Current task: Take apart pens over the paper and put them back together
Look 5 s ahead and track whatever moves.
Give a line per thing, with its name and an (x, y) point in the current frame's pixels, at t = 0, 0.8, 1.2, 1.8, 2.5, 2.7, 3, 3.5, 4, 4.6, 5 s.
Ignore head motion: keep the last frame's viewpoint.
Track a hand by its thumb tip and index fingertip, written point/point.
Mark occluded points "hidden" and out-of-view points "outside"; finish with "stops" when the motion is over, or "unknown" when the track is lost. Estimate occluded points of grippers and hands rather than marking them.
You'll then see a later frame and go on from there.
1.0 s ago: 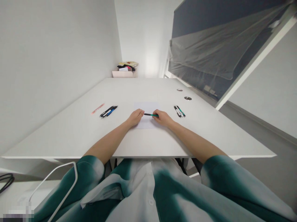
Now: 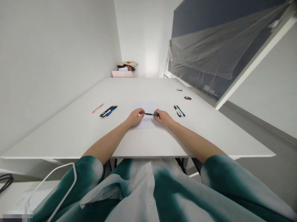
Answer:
green pen with black grip: (152, 115) (153, 115) (153, 115) (153, 115) (160, 112) (164, 110) (157, 110) (153, 114) stops
thin ink refill: hidden hidden (144, 114) (144, 114) (144, 112) (142, 111) (144, 113) (144, 114) (147, 116) (149, 116) (152, 117)
left hand: (143, 115)/(145, 114) (144, 114)/(145, 115) (145, 115)/(146, 114) (145, 115)/(146, 114) (140, 113)/(141, 113) (137, 112)/(138, 112) (140, 114)/(141, 114) (141, 115)/(142, 114) (144, 116)/(146, 117) (143, 116)/(145, 117) (147, 118)/(148, 118)
right hand: (154, 117)/(153, 115) (154, 117)/(153, 116) (154, 117)/(153, 116) (155, 117)/(154, 116) (163, 115)/(160, 113) (166, 112)/(164, 111) (159, 113)/(156, 111) (156, 116)/(153, 115) (150, 117)/(149, 116) (153, 117)/(152, 117) (149, 117)/(148, 118)

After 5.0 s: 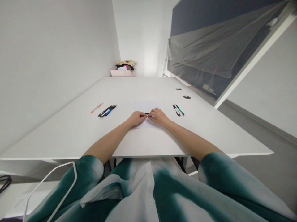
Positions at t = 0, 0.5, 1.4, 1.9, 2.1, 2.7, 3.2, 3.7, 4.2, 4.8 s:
left hand: (146, 117)/(148, 118) (142, 116)/(142, 117) (132, 111)/(133, 110) (129, 112)/(131, 110) (130, 112)/(131, 110) (130, 112)/(131, 111) (130, 112)/(131, 111) (130, 112)/(131, 111) (140, 113)/(140, 107) (145, 119)/(146, 119)
right hand: (148, 117)/(147, 118) (150, 119)/(150, 119) (162, 110)/(159, 109) (162, 112)/(161, 112) (162, 112)/(161, 112) (162, 112)/(161, 112) (162, 112)/(160, 112) (162, 112)/(161, 112) (160, 111)/(159, 109) (152, 117)/(151, 117)

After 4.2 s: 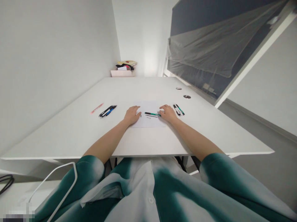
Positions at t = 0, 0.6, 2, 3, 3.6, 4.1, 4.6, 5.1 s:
left hand: (140, 112)/(140, 107) (145, 118)/(147, 119) (145, 117)/(146, 118) (142, 117)/(142, 116) (144, 117)/(145, 117) (144, 117)/(147, 116) stops
right hand: (160, 111)/(159, 109) (152, 117)/(151, 117) (151, 117)/(149, 118) stops

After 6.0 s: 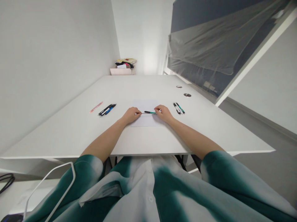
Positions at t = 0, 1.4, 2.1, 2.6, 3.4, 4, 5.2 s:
right hand: (155, 111)/(153, 111) (160, 111)/(158, 111) (158, 112)/(155, 112) (155, 114)/(151, 113) (154, 115)/(152, 114) (153, 116)/(150, 115) (152, 115)/(149, 115)

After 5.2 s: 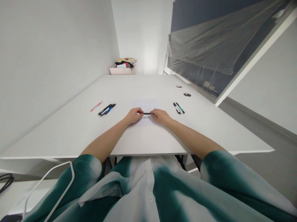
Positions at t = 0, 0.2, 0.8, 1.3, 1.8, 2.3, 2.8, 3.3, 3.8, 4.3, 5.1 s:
green pen with black grip: (150, 114) (151, 114) (151, 114) (151, 114) (151, 114) (151, 114) (150, 114) (151, 113) (151, 113) (151, 113) (151, 108)
right hand: (151, 115)/(149, 115) (151, 116)/(149, 114) (151, 117)/(149, 113) (151, 117)/(149, 112) (152, 117)/(150, 114) (151, 116)/(150, 115) (152, 116)/(151, 113) (152, 115)/(150, 114) (151, 115)/(150, 114) (152, 115)/(151, 115) (159, 100)/(154, 105)

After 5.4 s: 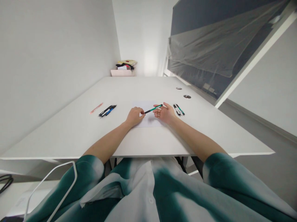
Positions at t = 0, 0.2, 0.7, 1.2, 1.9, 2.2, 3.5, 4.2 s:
green pen with black grip: (154, 109) (154, 109) (154, 109) (159, 112) (165, 110) (162, 111) (166, 109) (153, 111)
right hand: (162, 102)/(154, 106) (161, 103)/(157, 106) (163, 101)/(158, 107) (150, 112)/(150, 114) (156, 110)/(159, 111) (155, 113)/(156, 116) (156, 107)/(159, 111) (157, 104)/(154, 109)

